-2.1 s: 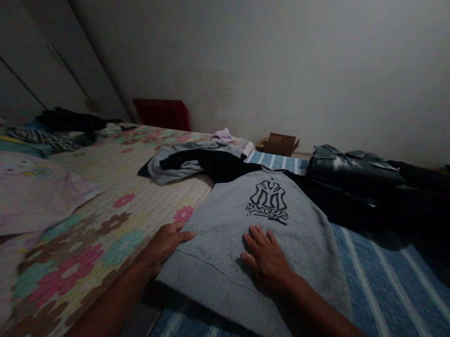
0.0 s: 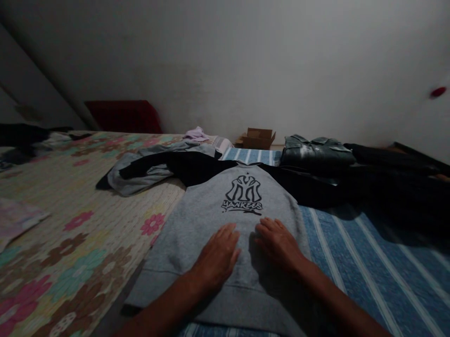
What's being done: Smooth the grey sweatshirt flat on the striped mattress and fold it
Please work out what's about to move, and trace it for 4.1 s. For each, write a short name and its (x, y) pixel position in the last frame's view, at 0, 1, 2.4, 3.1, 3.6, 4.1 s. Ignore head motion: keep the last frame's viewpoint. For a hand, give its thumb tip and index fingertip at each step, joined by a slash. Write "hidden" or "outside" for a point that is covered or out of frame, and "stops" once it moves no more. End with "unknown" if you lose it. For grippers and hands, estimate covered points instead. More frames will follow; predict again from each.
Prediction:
left hand: (235, 251)/(240, 237) (254, 260)/(253, 235) (258, 253)/(258, 231) (267, 260)/(261, 227) unknown
right hand: (260, 239)/(256, 233) (275, 299)/(273, 301) (233, 320)/(240, 318) (235, 312)/(243, 313) (287, 309)/(281, 298) (286, 297)/(292, 299)

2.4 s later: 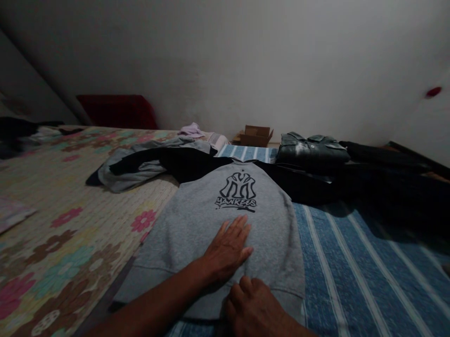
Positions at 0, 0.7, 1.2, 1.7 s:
left hand: (250, 250)/(251, 228) (259, 257)/(254, 224) unknown
right hand: (222, 317)/(229, 314) (224, 309)/(232, 309) (276, 306)/(270, 294) (276, 294)/(281, 295)

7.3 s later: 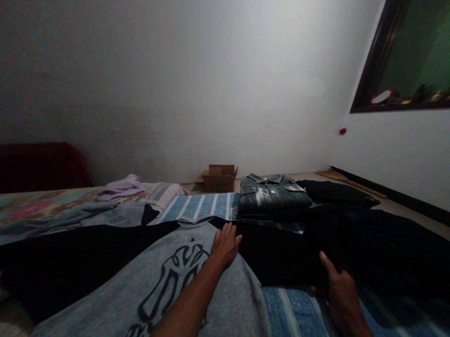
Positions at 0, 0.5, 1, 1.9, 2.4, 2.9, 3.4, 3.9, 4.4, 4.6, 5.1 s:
grey sweatshirt with black sleeves: (179, 292) (179, 291) (180, 289) (185, 275) (186, 271) (187, 270) (185, 269) (185, 268) (184, 269) stops
left hand: (240, 236)/(235, 227) (240, 236)/(235, 226) (238, 236)/(236, 231) (229, 226)/(236, 225) (229, 226)/(236, 223) (228, 222)/(234, 221) (236, 231)/(236, 232) (245, 237)/(242, 227) (249, 238)/(243, 225) (249, 238)/(245, 226) (250, 239)/(247, 227)
right hand: (317, 256)/(318, 256) (328, 254)/(324, 254) (330, 252)/(325, 250) (320, 252)/(318, 256) (321, 252)/(321, 251) (321, 253)/(320, 247) (320, 252)/(321, 245) (320, 252)/(321, 244) (320, 253)/(320, 245) (320, 251)/(319, 244) (318, 251)/(316, 247)

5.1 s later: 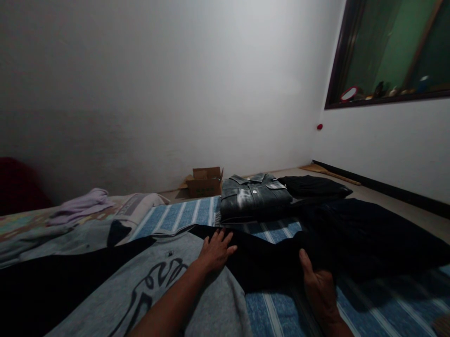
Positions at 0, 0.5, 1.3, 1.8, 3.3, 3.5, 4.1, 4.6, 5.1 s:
grey sweatshirt with black sleeves: (157, 299) (158, 300) (157, 301) (157, 303) (157, 308) (157, 308) (157, 309) (156, 311) (153, 323)
right hand: (300, 251)/(299, 245) (301, 250)/(300, 246) (300, 250)/(300, 245) (300, 249)/(299, 246) (298, 250)/(295, 253) stops

